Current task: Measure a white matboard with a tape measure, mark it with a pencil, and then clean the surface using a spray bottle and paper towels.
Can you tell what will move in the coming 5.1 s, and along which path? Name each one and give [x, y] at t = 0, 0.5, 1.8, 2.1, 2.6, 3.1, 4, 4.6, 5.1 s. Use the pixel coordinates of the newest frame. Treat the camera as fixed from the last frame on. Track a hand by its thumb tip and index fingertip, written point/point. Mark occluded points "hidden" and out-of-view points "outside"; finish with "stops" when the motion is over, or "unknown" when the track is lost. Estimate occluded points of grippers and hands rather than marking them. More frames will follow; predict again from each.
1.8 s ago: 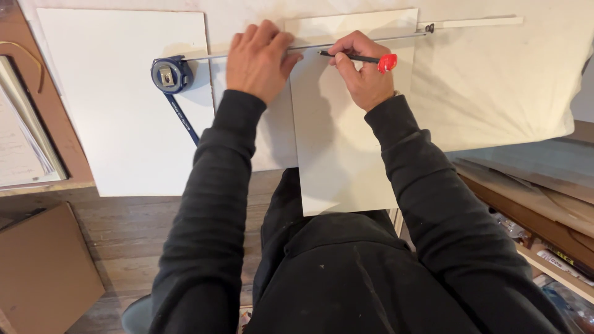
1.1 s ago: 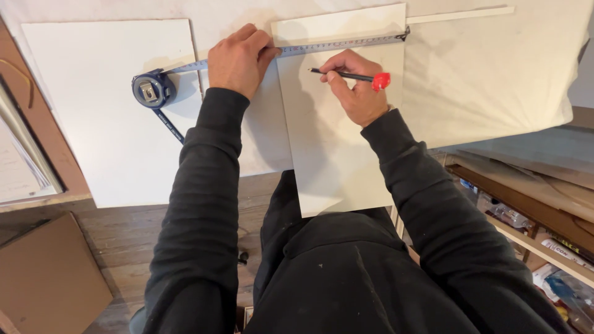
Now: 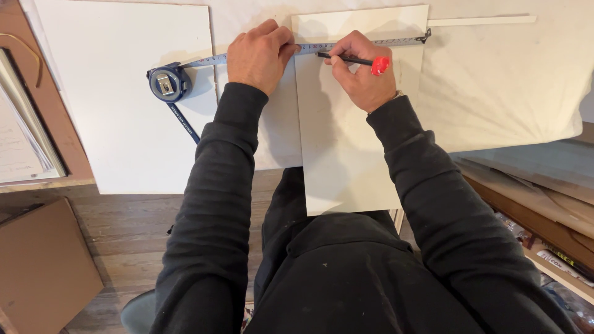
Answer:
blue tape measure: [170, 83] [170, 83] [163, 83] [170, 86] [240, 203] [274, 268] [302, 291] [316, 293] [313, 295]
black pencil with red topper: [354, 59] [355, 56] [369, 43] [366, 43] [443, 147] [495, 197] outside [587, 243] [521, 260]
left hand: [296, 44]/[285, 46] [295, 46]/[287, 47] [277, 52]/[270, 47] [190, 94]/[169, 60] [257, 193]/[253, 175] [292, 251]/[287, 234] [307, 239]/[290, 217] [315, 249]/[306, 227] [306, 244]/[304, 235]
right hand: [337, 57]/[339, 55] [337, 57]/[338, 55] [372, 43]/[363, 42] [370, 45]/[362, 44] [438, 142]/[437, 141] [469, 201]/[489, 189] [563, 233]/[592, 241] [560, 229]/[578, 232] [501, 243]/[514, 239]

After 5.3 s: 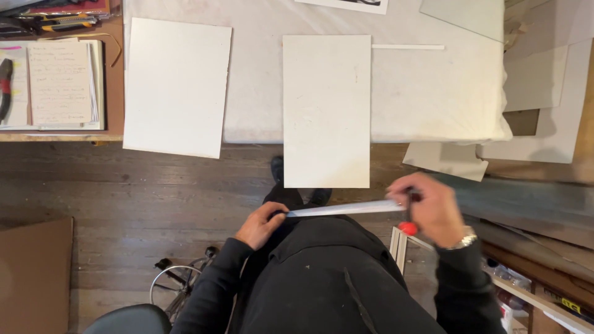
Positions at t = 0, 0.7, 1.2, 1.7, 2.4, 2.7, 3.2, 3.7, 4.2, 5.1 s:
blue tape measure: [277, 216] [201, 83] outside outside stops
black pencil with red topper: [409, 210] [270, 127] [249, 114] [234, 95] [179, 1] stops
black-and-white photo of crumpled shapes: [343, 4] [343, 4] [343, 4] [343, 4] [343, 4] [343, 4] [343, 4] outside outside outside
left hand: [280, 216]/[282, 211] [209, 88]/[211, 81] outside [227, 87]/[227, 86] [207, 45]/[202, 35] [265, 99]/[265, 83] [280, 95]/[278, 82] [283, 90]/[282, 77] [281, 91]/[281, 76] [280, 100]/[281, 91]
right hand: [396, 192]/[396, 187] [252, 118]/[253, 107] [233, 110]/[240, 121] [224, 113]/[234, 106] [319, 215]/[318, 229] [329, 151]/[326, 147] [359, 37]/[355, 36] outside outside outside

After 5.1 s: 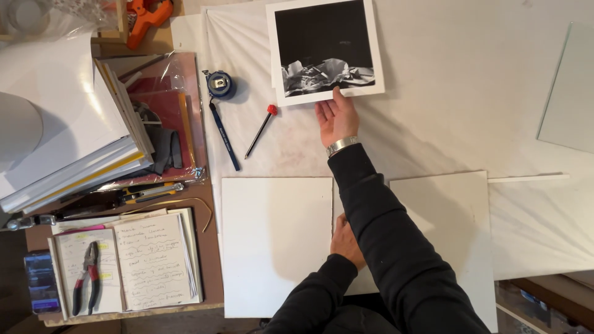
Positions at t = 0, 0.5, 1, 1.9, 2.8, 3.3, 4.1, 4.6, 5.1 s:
off-white matboard: [445, 246] [445, 246] [445, 246] [445, 246] [446, 221] [405, 219] [402, 215] [399, 216] [399, 210]
black-and-white photo of crumpled shapes: [325, 49] [334, 32] outside outside stops
dark photo with golden still life: [274, 71] [274, 26] outside hidden hidden hidden hidden hidden hidden
clear glass pane: [571, 88] [571, 88] [571, 88] [571, 88] [571, 88] [571, 88] outside outside outside
left hand: [380, 236]/[377, 220] [378, 233]/[376, 220] [378, 226]/[374, 212] [376, 220]/[374, 209] [387, 237]/[377, 220] [349, 217]/[354, 219] [349, 218]/[349, 224] [346, 217]/[348, 225] [344, 216]/[346, 222]
right hand: [337, 88]/[334, 90] [342, 57]/[335, 54] outside [478, 315]/[476, 312] [468, 287]/[463, 270] outside outside outside outside

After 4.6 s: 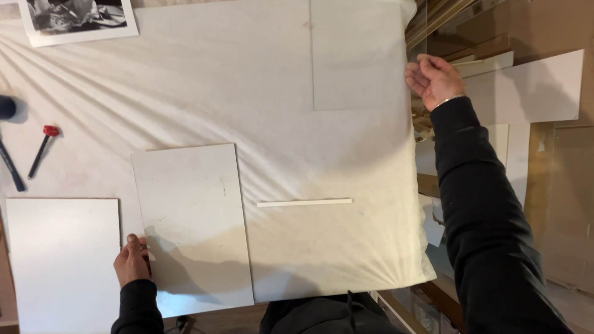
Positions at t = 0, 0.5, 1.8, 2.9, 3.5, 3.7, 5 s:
off-white matboard: [193, 229] [193, 223] [186, 203] outside outside outside outside
clear glass pane: [369, 51] [342, 65] [342, 65] hidden hidden hidden hidden
left hand: [131, 235]/[147, 242] [128, 234]/[145, 239] [142, 231]/[142, 204] outside outside outside outside
right hand: [426, 59]/[419, 58] [357, 154]/[359, 147] outside outside outside outside outside

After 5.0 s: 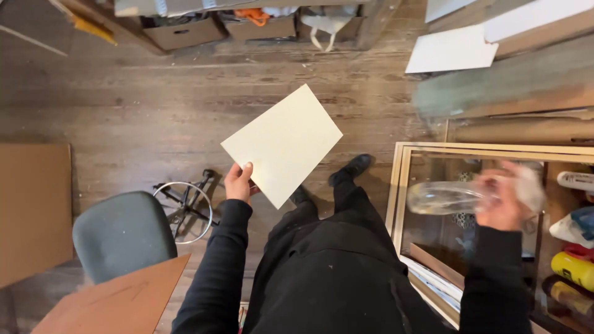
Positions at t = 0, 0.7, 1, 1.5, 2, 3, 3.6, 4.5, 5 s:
off-white matboard: [282, 145] [229, 167] [229, 163] [235, 158] [237, 157] [241, 170] [252, 163] [332, 124] [274, 55]
clear spray bottle: [469, 196] [368, 181] [343, 177] [328, 175] [365, 164] [340, 179] [349, 185] [526, 234] [484, 42]
left hand: [249, 165]/[250, 157] [217, 187]/[218, 181] [217, 184]/[219, 178] [223, 179]/[225, 172] [221, 182]/[223, 176] [227, 183]/[228, 178] [232, 177]/[234, 173] [252, 147]/[257, 133] [202, 134]/[206, 117]
right hand: [507, 180]/[508, 163] [349, 167]/[348, 171] [327, 168]/[322, 168] [300, 162]/[302, 166] [347, 139]/[343, 140] [312, 170]/[310, 166] [329, 174]/[329, 171] [550, 221]/[555, 225] [503, 25]/[518, 6]

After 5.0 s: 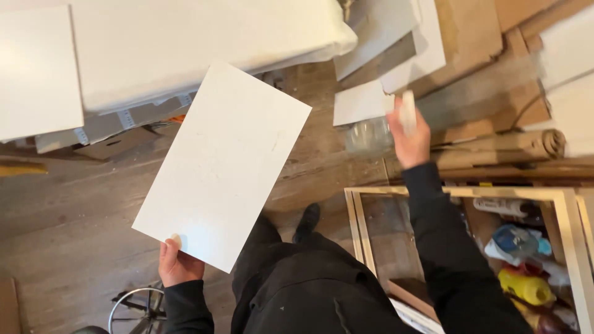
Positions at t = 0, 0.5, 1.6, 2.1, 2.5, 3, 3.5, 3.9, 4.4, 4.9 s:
off-white matboard: [224, 166] [166, 155] [6, 110] stops
clear spray bottle: [382, 128] [323, 14] hidden hidden hidden [226, 24] stops
white paper roll: hidden hidden hidden outside outside [28, 177] [55, 197] [66, 205] [77, 216] [33, 206]
left hand: [169, 238]/[172, 220] [117, 219]/[124, 204] [139, 233]/[146, 228] unknown
right hand: [391, 116]/[397, 102] outside outside outside outside [32, 168]/[39, 152] [35, 171]/[48, 173] [30, 163]/[45, 170] [49, 153]/[48, 162] [102, 235]/[93, 239]

